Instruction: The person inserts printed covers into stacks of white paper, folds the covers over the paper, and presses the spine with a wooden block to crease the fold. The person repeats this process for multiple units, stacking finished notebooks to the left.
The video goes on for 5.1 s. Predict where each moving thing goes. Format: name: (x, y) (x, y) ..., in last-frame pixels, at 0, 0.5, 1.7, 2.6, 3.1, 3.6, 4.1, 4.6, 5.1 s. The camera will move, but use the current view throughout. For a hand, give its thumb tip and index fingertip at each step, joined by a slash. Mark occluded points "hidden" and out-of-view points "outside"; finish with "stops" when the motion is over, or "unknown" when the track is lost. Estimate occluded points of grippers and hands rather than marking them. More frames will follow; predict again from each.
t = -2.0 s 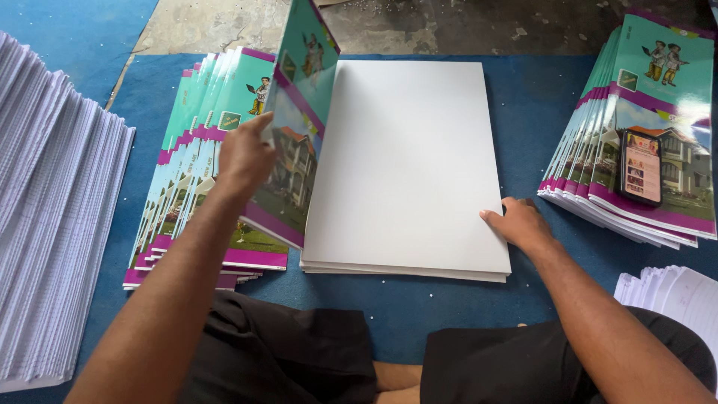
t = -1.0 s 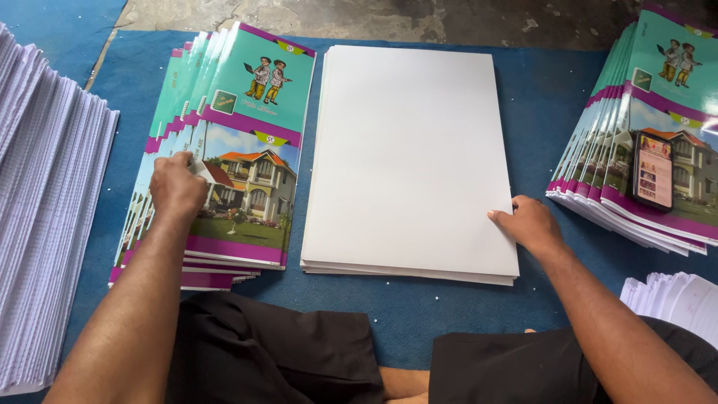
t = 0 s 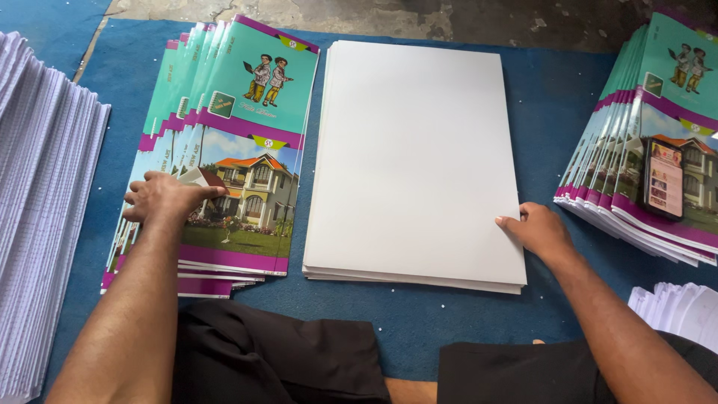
teal and purple printed notebook cover: (248, 139) (243, 136) (226, 140) (171, 142) (163, 140) stops
teal and purple printed notebook cover: (416, 151) (416, 151) (416, 151) (416, 151) (416, 151) (419, 159) (428, 151) (438, 160) (437, 166)
left hand: (225, 194)/(150, 182) (214, 193)/(131, 179) (195, 185)/(140, 182) (135, 192)/(74, 188) (175, 167)/(143, 141) (299, 181)/(291, 170) (309, 184)/(308, 186) (340, 207)/(332, 188) (358, 212)/(351, 195)
right hand: (497, 221)/(514, 222) (495, 218)/(516, 215) (503, 220)/(528, 213) (508, 221)/(532, 214) (504, 223)/(526, 220) (500, 222)/(521, 213) (518, 204)/(516, 191) (526, 204)/(528, 185) (521, 179)/(516, 157)

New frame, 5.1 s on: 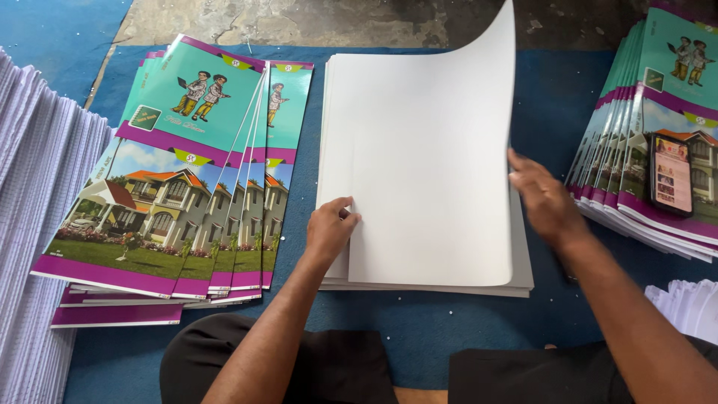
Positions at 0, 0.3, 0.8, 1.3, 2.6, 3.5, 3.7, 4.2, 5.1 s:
teal and purple printed notebook cover: (432, 166) (450, 159) (414, 148) (402, 145) (402, 157) stops
left hand: (357, 215)/(350, 199) (358, 219)/(351, 202) (368, 187)/(370, 193) (366, 189)/(364, 194) (360, 196)/(342, 182) (383, 207)/(373, 184) (383, 213)/(375, 180) (380, 210)/(388, 159) (380, 207)/(387, 157)
right hand: (515, 175)/(511, 153) (444, 197)/(446, 164) (384, 210)/(387, 181) (394, 165)/(409, 127) (387, 175)/(406, 140) (392, 171)/(404, 143) (405, 160)/(412, 132) (403, 167)/(413, 139) (525, 199)/(525, 187)

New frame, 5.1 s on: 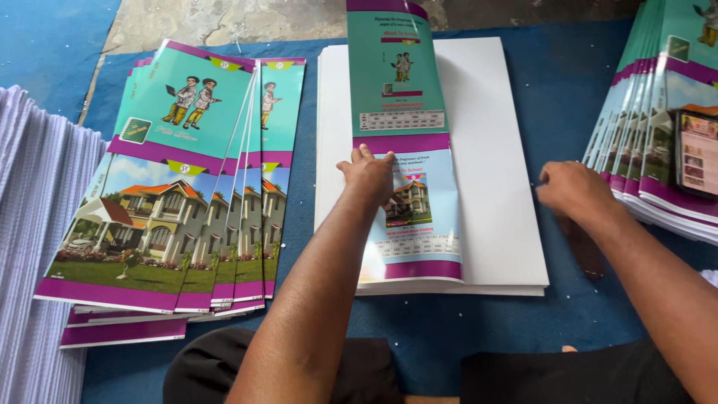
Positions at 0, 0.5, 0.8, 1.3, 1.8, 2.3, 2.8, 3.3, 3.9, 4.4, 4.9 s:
flat dark brown wooden block: (581, 241) (571, 232) (518, 176) (443, 166) (437, 104) (436, 57) (441, 44) (439, 75) (441, 133) (448, 171) (462, 231)
left hand: (387, 207)/(392, 152) (386, 209)/(393, 152) (388, 206)/(393, 152) (387, 197)/(391, 153) (385, 202)/(389, 155) (397, 205)/(388, 154) (383, 195)/(387, 154) (384, 198)/(390, 154) (382, 210)/(390, 156) (380, 203)/(387, 156) (382, 189)/(388, 156)
right hand: (545, 189)/(545, 176) (568, 229)/(576, 213) (515, 178)/(514, 172) (459, 176)/(431, 157) (444, 110)/(430, 95) (445, 65)/(439, 44) (446, 55)/(449, 35) (443, 87)/(434, 67) (446, 142)/(430, 124) (454, 178)/(432, 159) (471, 233)/(445, 218)

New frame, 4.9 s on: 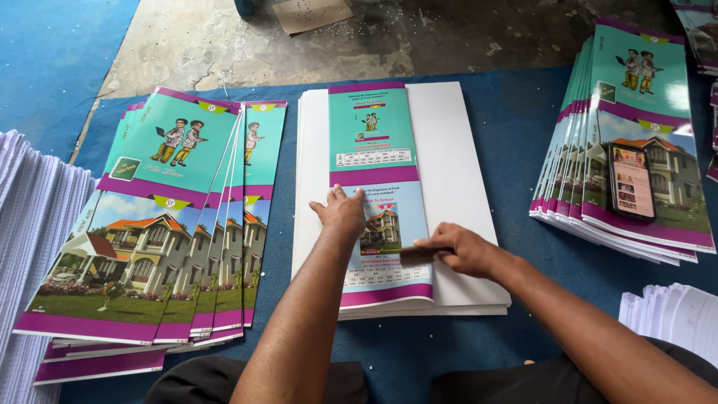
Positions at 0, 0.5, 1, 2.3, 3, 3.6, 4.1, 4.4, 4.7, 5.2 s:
teal and purple printed notebook cover: (376, 186) (375, 187) (375, 187) (320, 163) (233, 173) (187, 194) (197, 193) stops
teal and purple printed notebook cover: (451, 189) (451, 189) (451, 189) (451, 189) (451, 189) (451, 189) (451, 189) (380, 190) (384, 191) (396, 191)
flat dark brown wooden block: (426, 255) (436, 284) (447, 282) hidden (515, 275) stops
left hand: (356, 219)/(362, 189) (358, 224)/(360, 191) (385, 222)/(383, 209) (336, 192)/(329, 167) (185, 189)/(185, 158) (165, 238)/(138, 213) (177, 239)/(153, 221) (231, 229)/(216, 209) (284, 225)/(267, 212) (314, 226)/(303, 213)
right hand: (437, 258)/(413, 244) (453, 283)/(422, 277) (456, 285)/(434, 271) (474, 238)/(493, 227) (470, 243)/(489, 226) (477, 241)/(498, 218) (473, 239)/(495, 219) (475, 234)/(495, 213) (484, 217)/(489, 200) (492, 219)/(496, 193)

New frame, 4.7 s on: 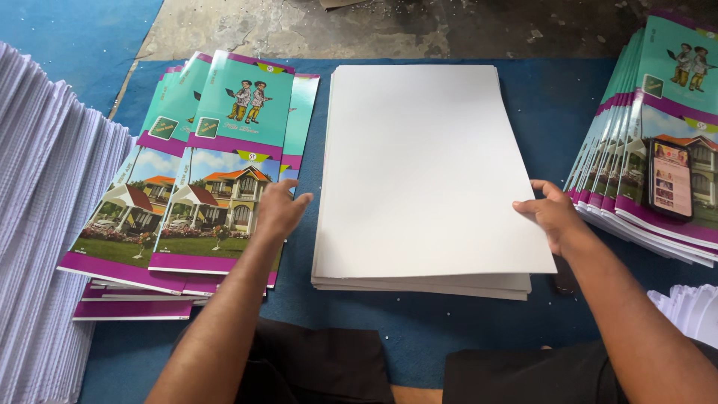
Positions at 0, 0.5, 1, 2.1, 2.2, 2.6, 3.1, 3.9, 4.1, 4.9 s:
teal and purple printed notebook cover: (424, 166) (431, 167) (442, 170) (431, 147) (426, 148) (417, 147) (415, 156) (415, 161) stops
left hand: (310, 197)/(294, 183) (340, 201)/(329, 187) (364, 209)/(355, 192) (389, 178)/(382, 193) (392, 182)/(387, 193) (381, 188)/(380, 195) (373, 190)/(360, 181) (371, 195)/(357, 182) (368, 196)/(358, 183) (396, 212)/(388, 191)
right hand: (514, 205)/(520, 189) (522, 208)/(528, 183) (526, 177)/(533, 159) (403, 207)/(405, 180) (397, 210)/(398, 183) (417, 168)/(434, 135) (416, 173)/(434, 141) (411, 179)/(429, 147) (410, 179)/(428, 147) (409, 183)/(425, 155)

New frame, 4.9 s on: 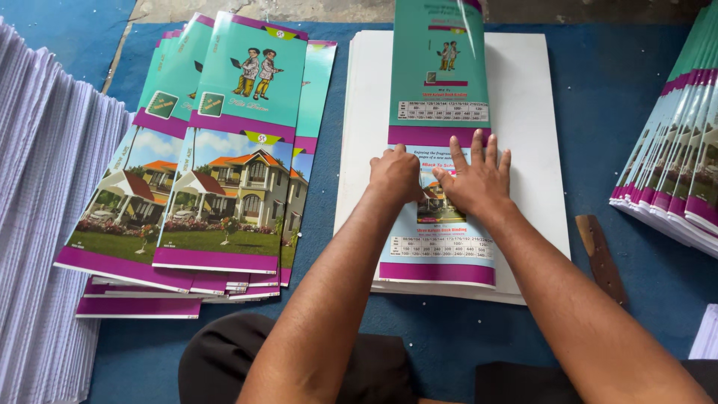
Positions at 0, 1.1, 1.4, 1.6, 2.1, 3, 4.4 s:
flat dark brown wooden block: (600, 260) (600, 260) (600, 260) (600, 254) (599, 248) (493, 200) (488, 61)
left hand: (420, 203)/(411, 179) (422, 194)/(435, 161) stops
right hand: (435, 171)/(454, 137) (508, 167)/(511, 155) (578, 212)/(580, 205) (604, 256)/(611, 245) (592, 251)/(602, 243) (501, 209)/(481, 189) (491, 76)/(492, 51)

